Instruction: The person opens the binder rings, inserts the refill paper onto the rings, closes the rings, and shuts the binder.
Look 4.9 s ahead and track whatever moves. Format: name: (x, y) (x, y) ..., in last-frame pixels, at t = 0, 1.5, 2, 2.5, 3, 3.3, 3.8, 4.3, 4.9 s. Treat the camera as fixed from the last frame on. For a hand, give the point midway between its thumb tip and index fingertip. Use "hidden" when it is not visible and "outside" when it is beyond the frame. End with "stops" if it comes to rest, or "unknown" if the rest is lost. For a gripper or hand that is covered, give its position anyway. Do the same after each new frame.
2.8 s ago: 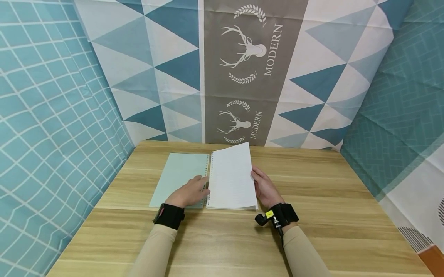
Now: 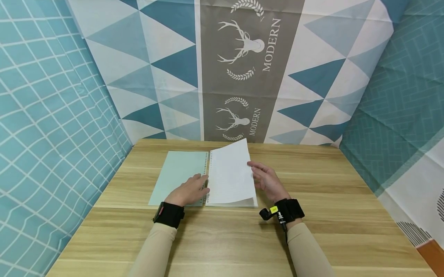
right hand: (247, 166) (247, 168) (249, 170) (253, 171) (253, 165) (240, 164) (223, 173) (214, 181) (211, 186)

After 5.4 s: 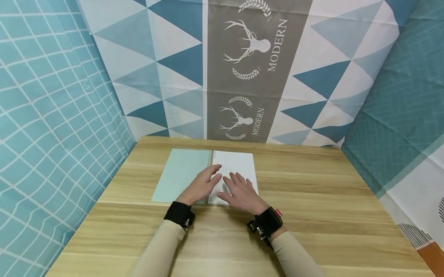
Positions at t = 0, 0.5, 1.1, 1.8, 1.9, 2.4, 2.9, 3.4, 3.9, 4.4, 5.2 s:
left hand: (218, 170) (219, 173) (217, 176) (202, 190) (201, 192) (202, 193) stops
right hand: (217, 186) (218, 190) (212, 195) (209, 200) stops

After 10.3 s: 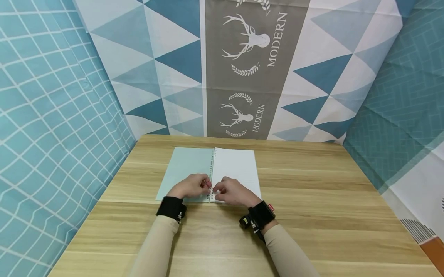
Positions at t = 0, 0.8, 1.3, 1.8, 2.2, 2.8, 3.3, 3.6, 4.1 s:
left hand: (205, 191) (206, 193) (207, 195) (210, 166) stops
right hand: (210, 198) (208, 202) (208, 202) (217, 170) (213, 162) stops

